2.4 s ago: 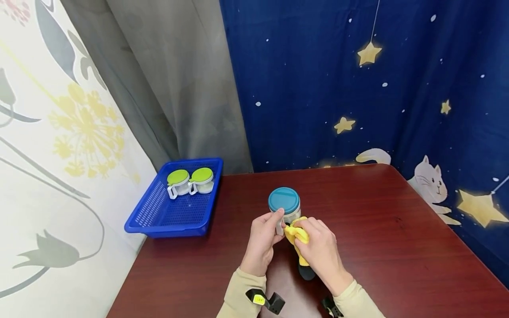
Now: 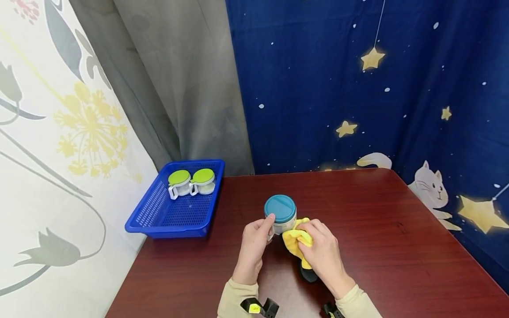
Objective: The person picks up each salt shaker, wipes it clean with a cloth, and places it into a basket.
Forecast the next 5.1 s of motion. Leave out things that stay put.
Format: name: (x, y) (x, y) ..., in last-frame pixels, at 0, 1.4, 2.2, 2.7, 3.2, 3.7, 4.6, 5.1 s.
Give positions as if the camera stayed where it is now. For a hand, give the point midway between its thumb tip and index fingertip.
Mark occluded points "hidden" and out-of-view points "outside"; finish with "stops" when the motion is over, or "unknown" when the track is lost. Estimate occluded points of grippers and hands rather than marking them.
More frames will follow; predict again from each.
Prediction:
salt shaker with teal lid: (281, 215) (280, 221) (278, 217) (280, 221) (281, 224) (284, 223) (281, 224) (282, 228)
yellow and gray cloth: (300, 246) (302, 235) (299, 248) (304, 233) (303, 224) (307, 244) (309, 239) (310, 228)
right hand: (294, 236) (296, 228) (294, 235) (297, 222) (297, 213) (298, 223) (299, 219) (303, 209)

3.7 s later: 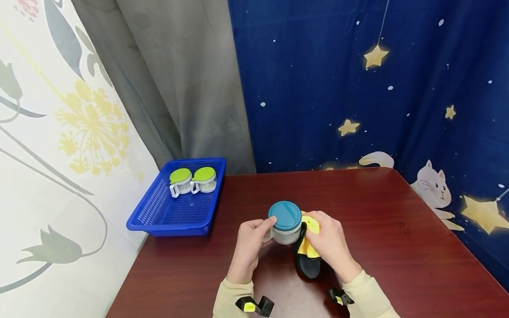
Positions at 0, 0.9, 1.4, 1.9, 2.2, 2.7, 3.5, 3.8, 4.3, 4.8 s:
salt shaker with teal lid: (285, 223) (282, 223) (283, 227) (285, 228) (286, 229) (287, 231) (294, 242) (292, 242) (292, 241) (296, 248)
yellow and gray cloth: (309, 243) (310, 238) (312, 227) (312, 240) (313, 245) (314, 243) (322, 235) (321, 244) (320, 250) (323, 236)
left hand: (266, 228) (263, 228) (264, 231) (263, 231) (264, 231) (265, 232) (272, 239) (269, 239) (268, 237) (275, 243)
right hand: (299, 222) (300, 218) (304, 209) (299, 220) (298, 225) (300, 222) (308, 217) (300, 225) (299, 229) (303, 222)

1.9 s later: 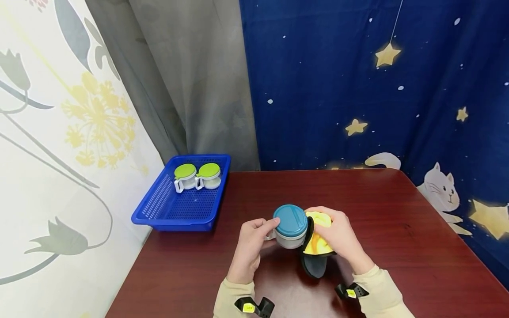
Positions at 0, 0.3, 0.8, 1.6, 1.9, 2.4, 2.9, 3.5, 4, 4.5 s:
salt shaker with teal lid: (290, 227) (291, 227) (292, 230) (299, 241) (297, 241) (297, 240) (301, 247) (306, 255) (300, 251) (292, 232)
yellow and gray cloth: (317, 239) (318, 244) (319, 242) (328, 235) (326, 244) (325, 250) (329, 236) (327, 235) (327, 249) (319, 246)
left hand: (268, 229) (269, 229) (270, 230) (277, 238) (274, 237) (273, 235) (280, 241) (286, 245) (281, 241) (273, 228)
right hand: (304, 219) (303, 224) (305, 221) (314, 216) (306, 225) (304, 228) (308, 221) (304, 223) (297, 231) (298, 225)

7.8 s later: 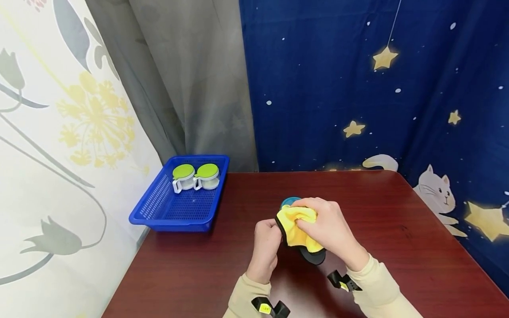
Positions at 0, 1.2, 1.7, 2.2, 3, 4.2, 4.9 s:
salt shaker with teal lid: (291, 210) (295, 220) (292, 231) (291, 229) (296, 223) (288, 225) (293, 225)
yellow and gray cloth: (300, 229) (312, 214) (299, 222) (300, 222) (309, 215) (299, 223) (305, 216)
right hand: (290, 215) (303, 200) (288, 209) (293, 206) (300, 199) (290, 207) (296, 199)

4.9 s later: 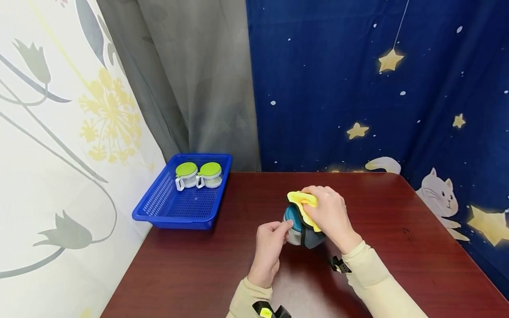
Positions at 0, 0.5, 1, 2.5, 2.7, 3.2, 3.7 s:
salt shaker with teal lid: (295, 224) (294, 237) hidden (268, 201) (257, 195) (228, 180) (196, 171)
yellow and gray cloth: (308, 216) (298, 224) (294, 224) (322, 203) (331, 204) (350, 211) (371, 217)
left hand: (286, 230) (288, 232) (288, 230) (252, 201) (241, 193) (208, 175) (177, 166)
right hand: (298, 199) (286, 210) (284, 210) (318, 186) (326, 187) (345, 194) (363, 200)

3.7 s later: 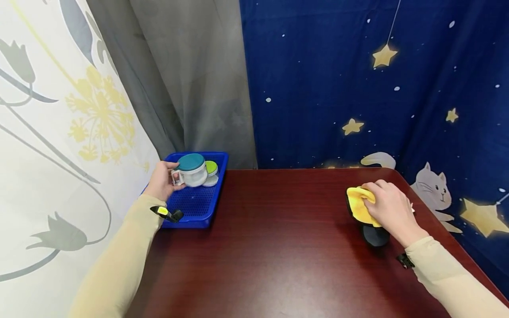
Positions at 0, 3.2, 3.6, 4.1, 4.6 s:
salt shaker with teal lid: (192, 170) (183, 188) stops
yellow and gray cloth: (366, 212) (392, 225) (388, 228) (384, 236) (382, 237)
left hand: (173, 165) (160, 177) (169, 170) (193, 177) (213, 183)
right hand: (359, 195) (387, 207) (384, 210) (380, 219) (375, 222)

